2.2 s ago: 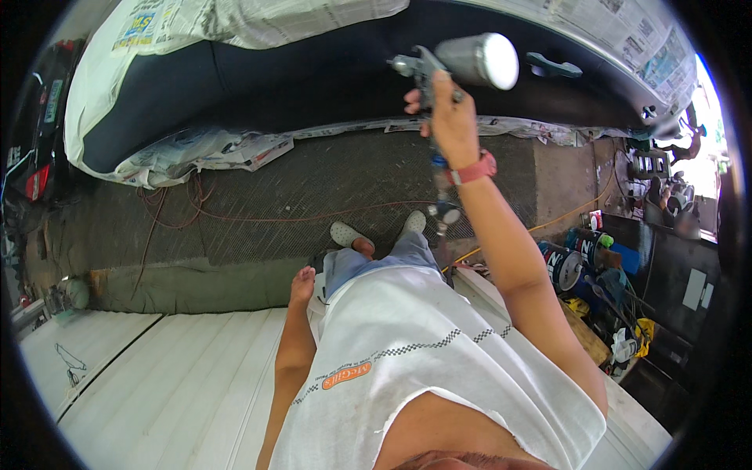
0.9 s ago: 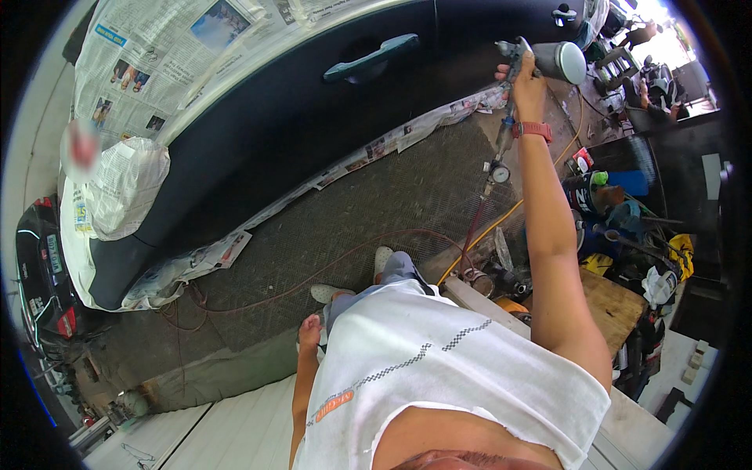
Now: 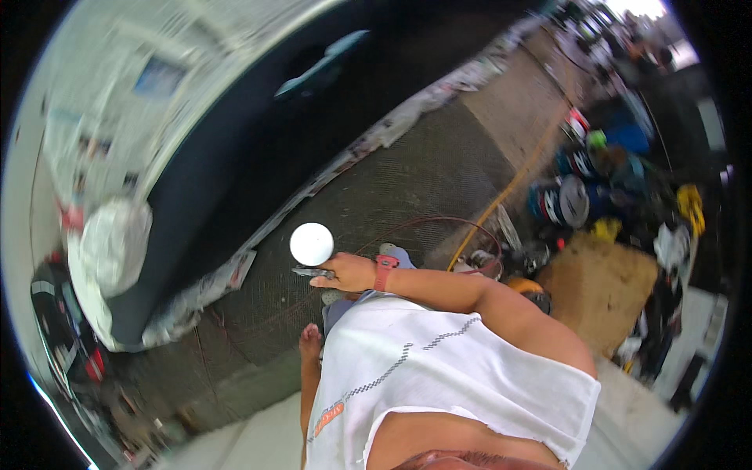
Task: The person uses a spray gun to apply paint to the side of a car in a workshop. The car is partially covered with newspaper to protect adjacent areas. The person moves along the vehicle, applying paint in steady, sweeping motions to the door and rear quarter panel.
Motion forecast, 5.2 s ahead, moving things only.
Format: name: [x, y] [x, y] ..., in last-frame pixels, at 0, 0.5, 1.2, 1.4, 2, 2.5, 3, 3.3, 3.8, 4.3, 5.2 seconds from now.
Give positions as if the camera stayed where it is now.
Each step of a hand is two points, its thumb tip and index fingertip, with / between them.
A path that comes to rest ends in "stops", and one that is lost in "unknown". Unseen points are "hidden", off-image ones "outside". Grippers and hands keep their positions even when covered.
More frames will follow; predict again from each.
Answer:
spray gun with silver paint cup: [313, 255] [278, 264] [226, 270] [232, 269] [214, 299] [155, 342] [198, 314] [212, 323] [147, 337] [127, 335] [135, 330]
red air hose: [405, 222] [225, 357] [198, 355] [195, 353] [186, 354] [164, 378] [185, 369] [187, 368] [163, 384] stops
left hand: [314, 327]/[313, 323] [317, 330]/[318, 329] [258, 364]/[263, 363] [233, 358]/[237, 357] [220, 372]/[220, 369] [213, 388]/[215, 386] [209, 382]/[211, 378] [214, 380]/[216, 377] [215, 381]/[217, 377] [223, 387]/[226, 384] [218, 378]/[220, 375]
right hand: [316, 280]/[320, 269] [286, 288]/[276, 275] [225, 286]/[234, 285] [227, 282]/[237, 282] [208, 305]/[216, 304] [155, 354]/[164, 355] [192, 318]/[204, 315] [200, 318]/[214, 310] [148, 348]/[158, 347] [127, 344]/[138, 340] [131, 335]/[145, 323]

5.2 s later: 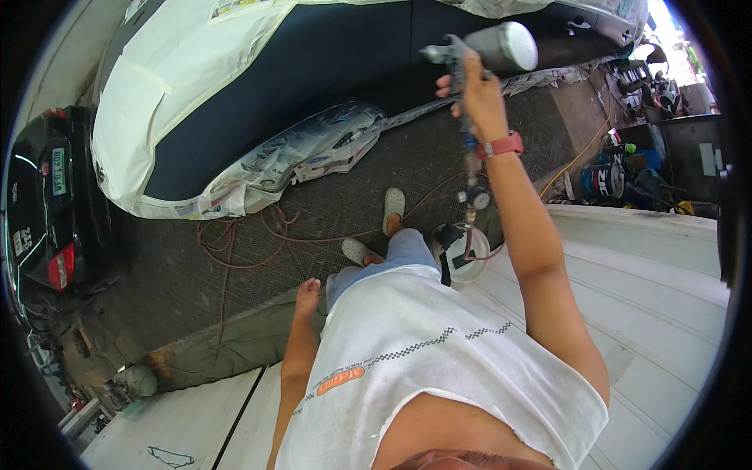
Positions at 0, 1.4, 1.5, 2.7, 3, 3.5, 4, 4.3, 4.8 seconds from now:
spray gun with silver paint cup: [482, 53] [424, 138] [426, 136] [233, 273] [201, 309] [133, 323] [74, 271] [74, 249] [83, 243]
red air hose: [311, 241] [357, 195] [359, 193] [420, 250] [163, 298] [246, 271] [240, 277] [220, 310] [188, 352]
left hand: [317, 281]/[313, 280] [327, 229]/[318, 229] [328, 227]/[318, 227] [267, 294]/[267, 283] [231, 318]/[226, 311] [146, 322]/[149, 315] [84, 281]/[90, 274] [79, 261]/[86, 256] [84, 249]/[88, 254]
right hand: [468, 54]/[448, 69] [413, 152]/[414, 143] [415, 148]/[416, 141] [250, 306]/[254, 286] [219, 345]/[202, 318] [251, 277]/[259, 263] [258, 283]/[273, 274] [233, 326]/[244, 323] [192, 363]/[198, 362]

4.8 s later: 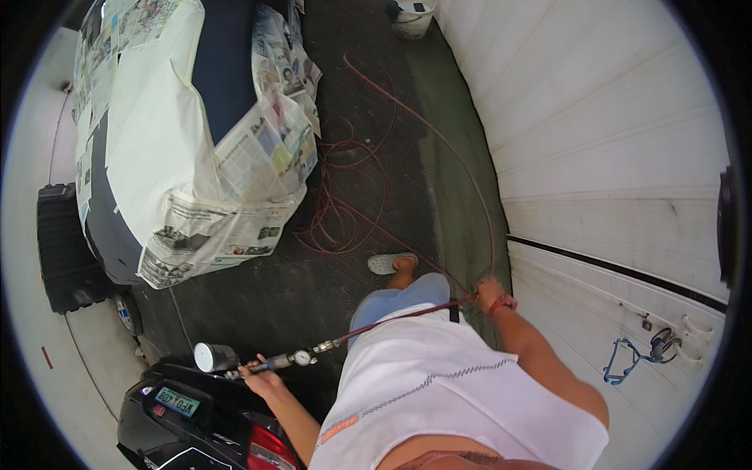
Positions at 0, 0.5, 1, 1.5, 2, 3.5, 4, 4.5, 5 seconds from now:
spray gun with silver paint cup: [227, 362] [240, 371] [217, 401] [255, 406] [267, 395] [147, 338] [125, 315] [110, 298] [99, 284]
red air hose: [458, 302] [471, 367] [467, 380] [447, 391] [405, 383] [158, 348] hidden hidden hidden
left hand: [236, 368]/[245, 365] [250, 381]/[260, 381] [227, 408]/[235, 407] [264, 411]/[271, 408] [282, 396]/[288, 394] [163, 392]/[164, 377] [96, 375]/[94, 375] [77, 358]/[77, 360] [73, 341]/[69, 341]
right hand: [475, 301]/[477, 292] [497, 365]/[497, 360] [506, 372]/[506, 369] [468, 445]/[478, 442] [469, 395]/[487, 381] [158, 355]/[151, 342] [131, 328]/[130, 320] [112, 307]/[117, 304] [101, 293]/[107, 293]

